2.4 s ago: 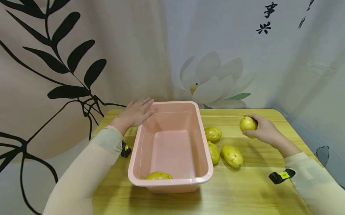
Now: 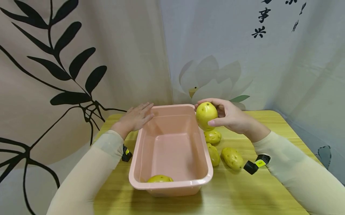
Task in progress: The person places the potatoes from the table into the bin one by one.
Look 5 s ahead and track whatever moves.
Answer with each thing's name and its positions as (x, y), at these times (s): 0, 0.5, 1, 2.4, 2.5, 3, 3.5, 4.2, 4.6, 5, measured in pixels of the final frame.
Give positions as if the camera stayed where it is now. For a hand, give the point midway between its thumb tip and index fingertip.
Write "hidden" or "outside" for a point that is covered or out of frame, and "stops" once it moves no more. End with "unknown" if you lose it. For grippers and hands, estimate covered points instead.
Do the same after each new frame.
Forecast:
yellow potato: (206, 116) (195, 116) (178, 119) (155, 143) (155, 146) (160, 154) (168, 160) (179, 174) stops
right hand: (199, 114) (188, 115) (170, 117) (148, 143) (148, 144) (153, 154) (162, 160) (161, 161) (155, 154) (156, 154)

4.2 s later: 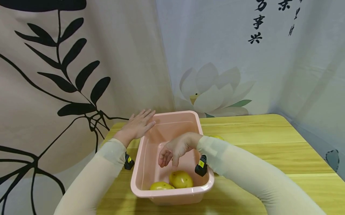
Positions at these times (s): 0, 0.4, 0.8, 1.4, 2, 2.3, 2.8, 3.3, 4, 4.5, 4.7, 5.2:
right hand: (163, 167) (157, 160) (158, 160) (157, 161) (156, 159) (155, 156) (155, 157) (180, 150) (217, 134) (225, 133) (228, 135) (234, 140)

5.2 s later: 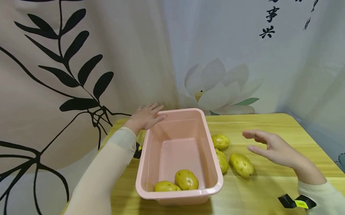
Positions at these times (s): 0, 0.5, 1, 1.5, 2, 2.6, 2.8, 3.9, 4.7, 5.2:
yellow potato: (241, 165) (241, 165) (241, 165) (240, 165) (241, 165) (240, 165) (241, 165) (240, 162) (238, 156) (239, 152)
right hand: (242, 140) (240, 144) (233, 152) (231, 156) (231, 158) (228, 159) (229, 160) (230, 159) (229, 155) (230, 149)

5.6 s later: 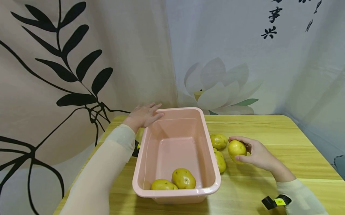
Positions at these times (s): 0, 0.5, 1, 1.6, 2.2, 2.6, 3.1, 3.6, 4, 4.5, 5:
yellow potato: (237, 152) (238, 152) (237, 150) (226, 137) (211, 134) (197, 134) (179, 129) (173, 138) (165, 142) (162, 154) (165, 160)
right hand: (228, 147) (230, 148) (231, 145) (221, 133) (204, 129) (189, 129) (172, 125) (165, 133) (157, 138) (154, 150) (157, 159)

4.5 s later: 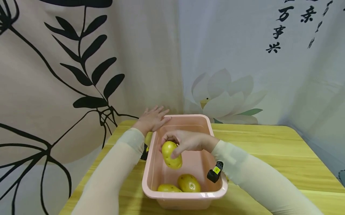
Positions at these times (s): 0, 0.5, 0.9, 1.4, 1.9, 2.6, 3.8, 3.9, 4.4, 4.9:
yellow potato: (172, 155) (174, 162) (178, 167) (183, 168) (187, 168) (174, 157) stops
right hand: (163, 152) (165, 161) (170, 167) (174, 170) (173, 169) (170, 167) (167, 153) (168, 148) (186, 133) (232, 124)

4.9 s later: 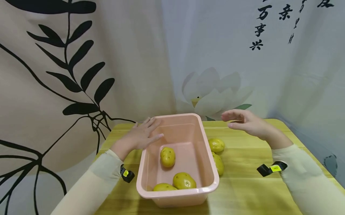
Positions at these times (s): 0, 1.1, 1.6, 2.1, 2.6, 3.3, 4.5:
yellow potato: (218, 164) (218, 164) (218, 164) (220, 161) (220, 162) (219, 160) (228, 162)
right hand: (221, 121) (219, 143) (216, 152) (211, 157) (207, 160) (200, 164) (214, 164)

